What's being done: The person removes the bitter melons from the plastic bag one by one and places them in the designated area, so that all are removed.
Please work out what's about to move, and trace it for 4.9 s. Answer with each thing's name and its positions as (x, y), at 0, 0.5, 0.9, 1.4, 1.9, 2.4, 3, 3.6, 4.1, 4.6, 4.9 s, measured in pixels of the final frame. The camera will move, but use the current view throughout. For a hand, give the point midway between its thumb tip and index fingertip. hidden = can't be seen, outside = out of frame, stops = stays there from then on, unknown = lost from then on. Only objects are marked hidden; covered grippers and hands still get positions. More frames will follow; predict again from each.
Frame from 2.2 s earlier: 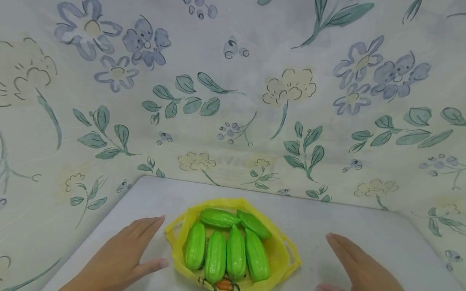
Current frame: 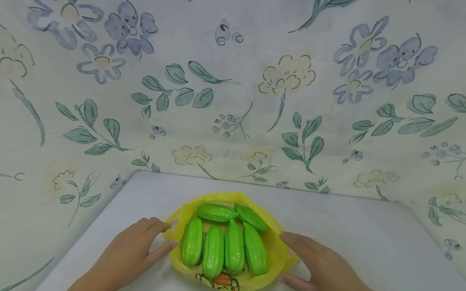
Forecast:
left hand: (165, 236) (162, 244) stops
right hand: (265, 255) (256, 257) (251, 259) (248, 260) (246, 258) (245, 259) (245, 258) (246, 260) (247, 257) stops

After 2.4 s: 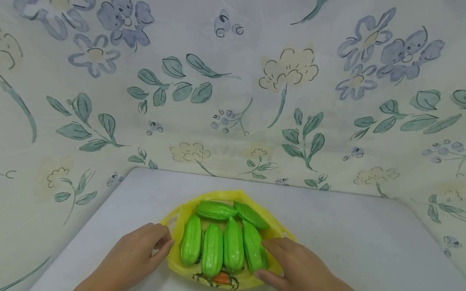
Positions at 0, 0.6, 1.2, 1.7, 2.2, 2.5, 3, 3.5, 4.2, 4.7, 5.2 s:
green bitter melon: (254, 248) (255, 246) (255, 245) (255, 243) (255, 243) (255, 243) (256, 243) (257, 241) (259, 240) (261, 239) (265, 240)
right hand: (244, 257) (244, 257) (245, 258) (246, 255) (246, 254) (247, 254) (249, 254) (251, 252) (254, 249) (254, 249) (260, 247)

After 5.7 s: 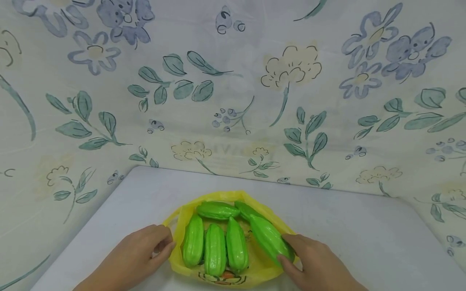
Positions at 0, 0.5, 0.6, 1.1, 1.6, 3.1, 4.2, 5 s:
green bitter melon: (271, 240) (276, 241) (278, 240) (283, 240) (289, 235) (300, 219) (308, 212) (311, 213)
right hand: (267, 247) (271, 247) (273, 248) (279, 248) (283, 245) (294, 228) (301, 220) (304, 219)

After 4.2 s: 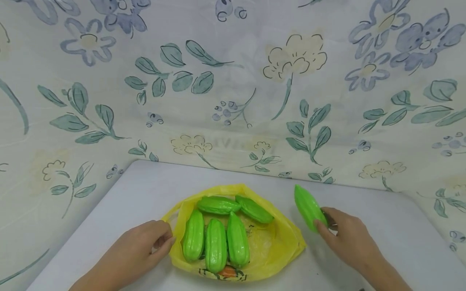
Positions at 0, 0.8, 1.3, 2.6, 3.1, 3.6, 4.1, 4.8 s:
right hand: (302, 215) (306, 215) (304, 215) (304, 215) (304, 211) (299, 209) (286, 211) (260, 223)

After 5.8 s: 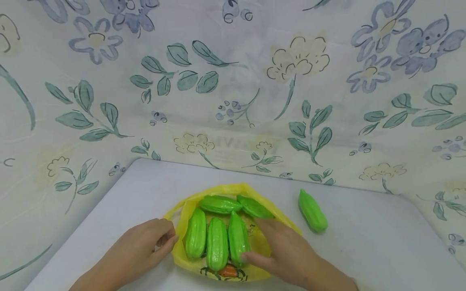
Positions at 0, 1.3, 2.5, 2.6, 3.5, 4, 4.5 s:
green bitter melon: (239, 239) (239, 240) (240, 238) (241, 238) (243, 235) (246, 233) (251, 229)
right hand: (234, 233) (227, 241) (232, 246) (233, 246) (234, 234) (238, 233) (243, 230)

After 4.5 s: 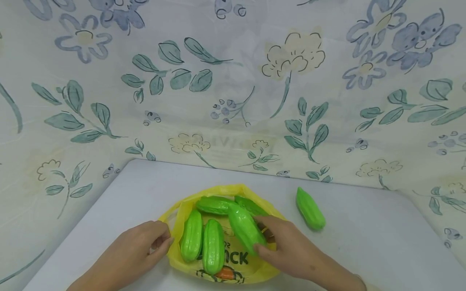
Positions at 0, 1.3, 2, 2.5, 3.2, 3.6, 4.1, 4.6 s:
green bitter melon: (248, 230) (261, 219) (277, 212) (288, 208) (302, 203) (313, 200) (323, 197) (331, 198)
right hand: (239, 231) (256, 223) (269, 216) (280, 211) (294, 207) (305, 204) (316, 200) (323, 201)

